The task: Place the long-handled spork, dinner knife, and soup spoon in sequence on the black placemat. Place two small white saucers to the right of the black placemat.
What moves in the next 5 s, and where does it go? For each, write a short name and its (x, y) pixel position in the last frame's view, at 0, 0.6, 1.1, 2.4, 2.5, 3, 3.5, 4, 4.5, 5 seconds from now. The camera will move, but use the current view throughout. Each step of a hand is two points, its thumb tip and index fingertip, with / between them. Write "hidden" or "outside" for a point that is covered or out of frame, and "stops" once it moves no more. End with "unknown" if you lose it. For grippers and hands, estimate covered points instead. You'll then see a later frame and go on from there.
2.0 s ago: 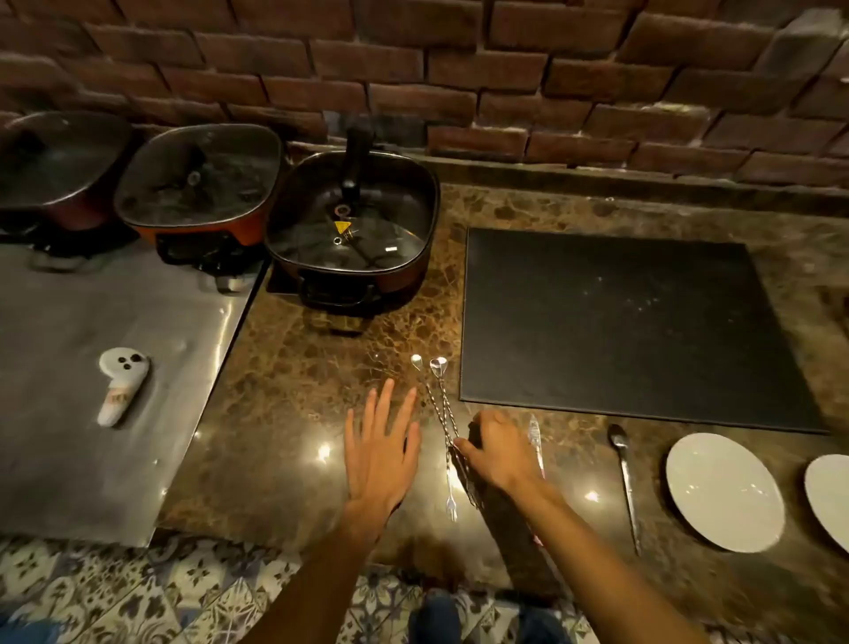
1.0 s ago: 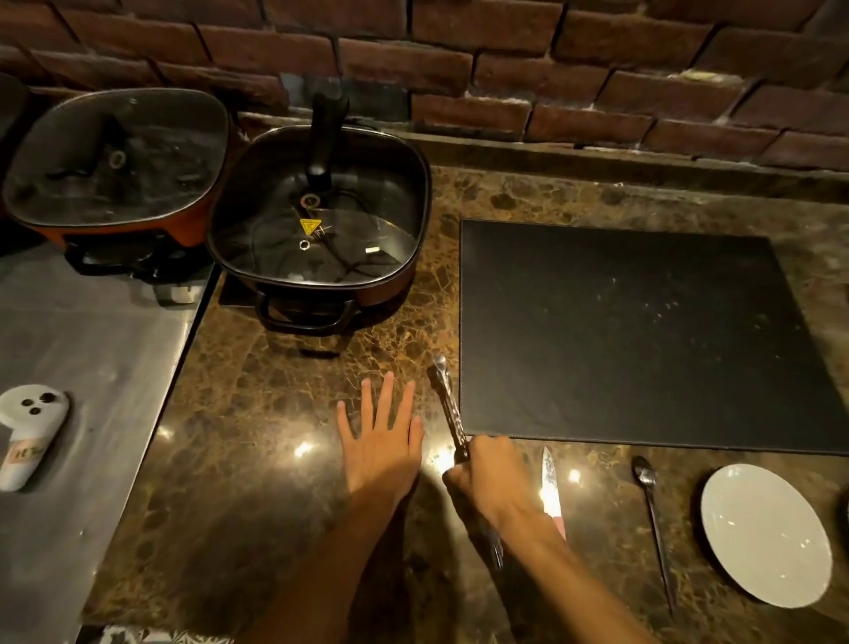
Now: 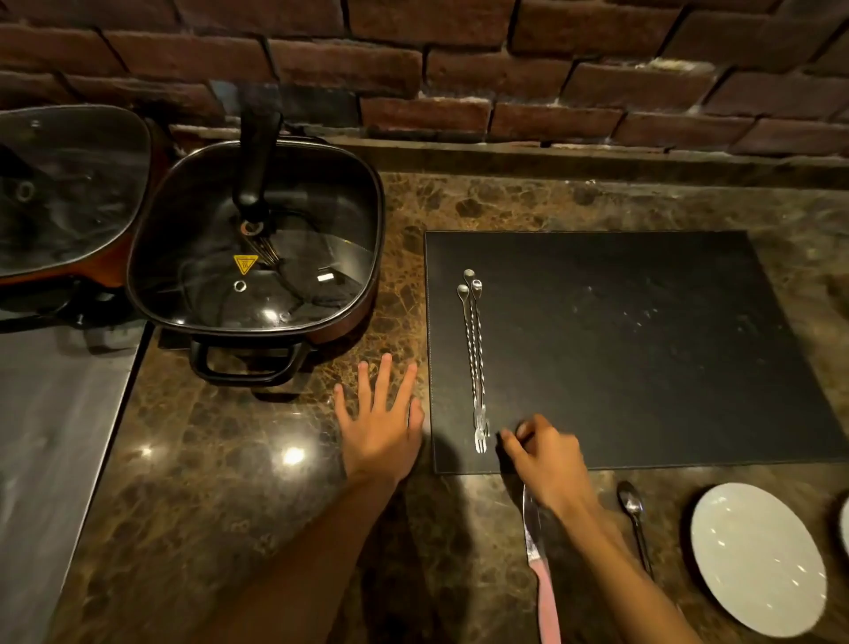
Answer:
pink-handled knife: (539, 560) (543, 561) (551, 387) (552, 362) stops
metal soup spoon: (642, 546) (642, 546) hidden (640, 555) (638, 548) (650, 539) (633, 388) (627, 363) stops
left hand: (410, 398)/(406, 361) (413, 400)/(406, 362) (410, 402)/(406, 364) (419, 429)/(410, 390) (419, 439)/(411, 398) (416, 436)/(408, 398) (413, 437)/(405, 400) (412, 439)/(405, 399) (420, 486)/(399, 446) (536, 534)/(487, 500)
right hand: (503, 433)/(522, 449) (534, 587)/(559, 586) (545, 399)/(563, 396) (638, 570)/(653, 592) (635, 563)/(645, 585) (648, 552)/(655, 563) (638, 397)/(640, 408) (630, 369)/(639, 378) (716, 438)/(722, 456) (754, 494)/(744, 492)

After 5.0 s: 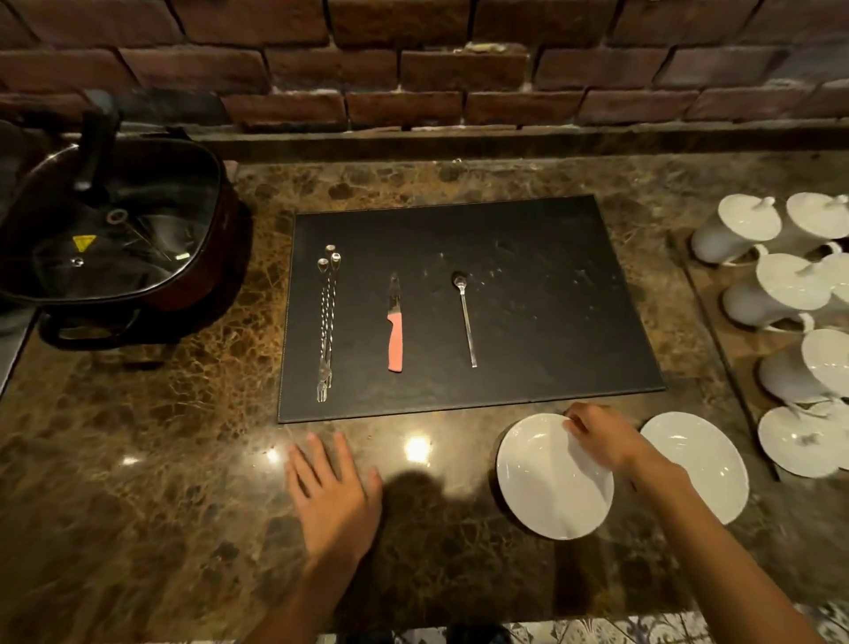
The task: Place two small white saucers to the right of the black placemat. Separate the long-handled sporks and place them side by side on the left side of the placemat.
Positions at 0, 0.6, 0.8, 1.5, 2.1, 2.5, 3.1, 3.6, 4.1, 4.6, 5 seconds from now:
small white saucer: (554, 475) (550, 346) (539, 293) (538, 252) stops
small white saucer: (699, 465) (699, 465) (699, 465) (699, 465) (691, 469) (603, 404) (565, 344) stops
left hand: (368, 470)/(334, 446) (470, 463)/(435, 435) (469, 466)/(435, 438) (468, 465)/(437, 439) (471, 449)/(439, 429) (469, 457)/(439, 428) (466, 464)/(439, 431) (451, 456)/(445, 421) (281, 394)/(296, 394) (272, 335)/(274, 309) (273, 335)/(274, 306)
right hand: (564, 423)/(562, 424) (588, 316)/(585, 331) (583, 280)/(581, 296) (584, 296)/(583, 313) (651, 426)/(645, 429) (623, 368)/(622, 369) (597, 329)/(600, 335) (584, 356)/(590, 345) (402, 370)/(391, 370) (335, 333)/(341, 330) (328, 307)/(331, 311)

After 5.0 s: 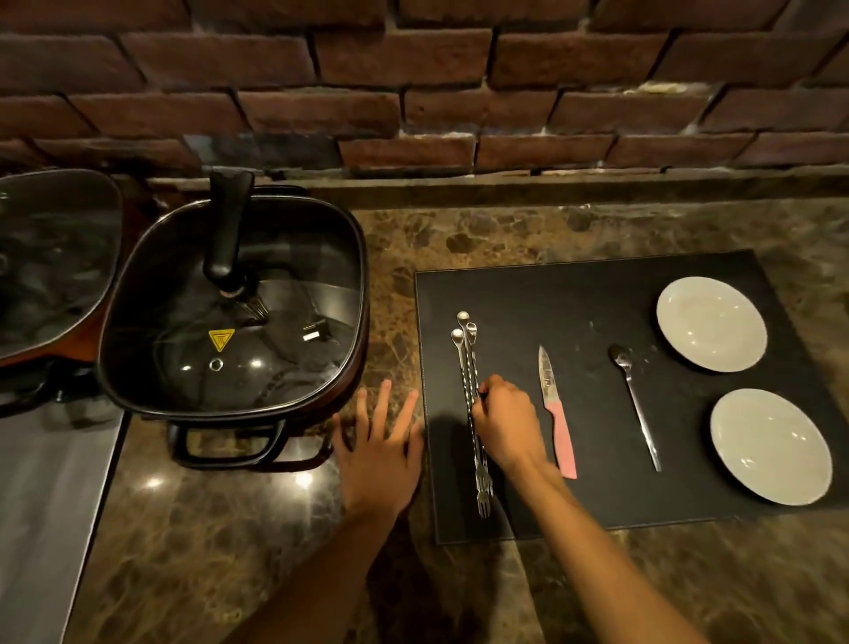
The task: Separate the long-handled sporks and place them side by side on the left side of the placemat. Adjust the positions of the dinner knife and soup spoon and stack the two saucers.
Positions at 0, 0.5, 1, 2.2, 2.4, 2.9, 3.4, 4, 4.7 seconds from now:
long twisted metal spork: (471, 421) (471, 421) (462, 423) (439, 425) stops
long twisted metal spork: (475, 402) (475, 402) (475, 402) (476, 420) stops
long twisted metal spork: (479, 416) (514, 409) (515, 408) (515, 408) (515, 408) (513, 410) (521, 411) stops
pink-handled knife: (554, 409) (554, 409) (554, 409) (554, 409) (554, 409) (554, 409) (554, 409) (556, 410) (591, 409)
right hand: (483, 398)/(483, 400) (511, 402)/(518, 406) (465, 409)/(466, 410) (485, 429)/(480, 410) (485, 425)/(478, 410) (492, 409)/(494, 399) (529, 423)/(515, 413) (557, 422)/(568, 422) (589, 426)/(601, 426)

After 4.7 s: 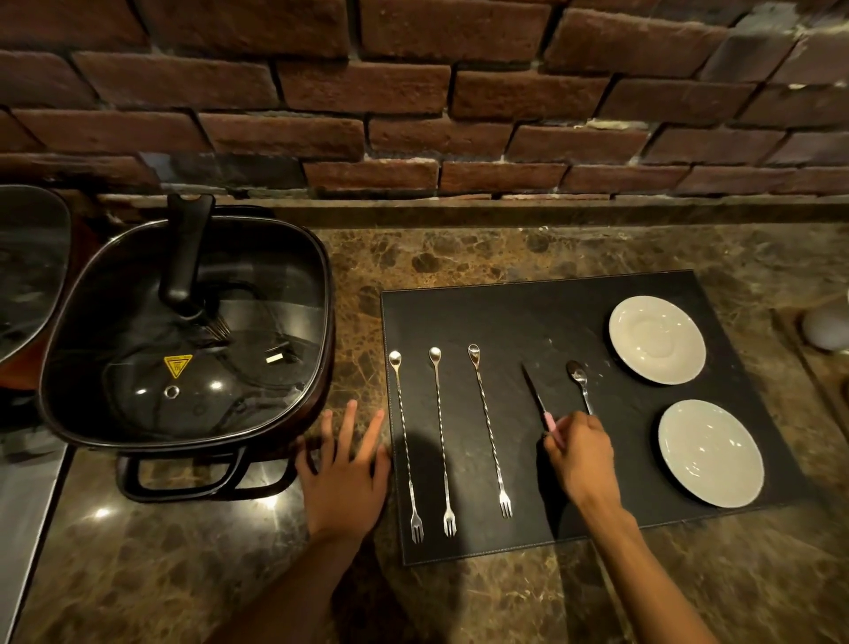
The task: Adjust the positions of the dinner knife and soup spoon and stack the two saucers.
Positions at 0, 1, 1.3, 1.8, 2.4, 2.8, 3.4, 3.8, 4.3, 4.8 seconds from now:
metal soup spoon: (590, 414) (594, 421) (603, 416) (618, 406) stops
small white saucer: (711, 453) (711, 453) (711, 453) (711, 453) (711, 453) (711, 453) (711, 453) (705, 452) (691, 382) (655, 337)
left hand: (380, 451)/(375, 411) (376, 451)/(371, 411) (376, 450)/(372, 411) (376, 451)/(372, 414) (377, 446)/(374, 409) (392, 440)/(391, 422) (687, 469)/(655, 448) (668, 459)/(649, 433) (651, 382)/(635, 356) (624, 343)/(603, 320)
right hand: (549, 440)/(560, 440) (595, 424)/(605, 426) (607, 423)/(606, 423) (622, 414)/(617, 423) (609, 414)/(621, 420) (654, 422)/(653, 403) (781, 444)/(782, 435) (755, 444)/(753, 456) (732, 379)/(727, 381) (693, 334)/(695, 335)

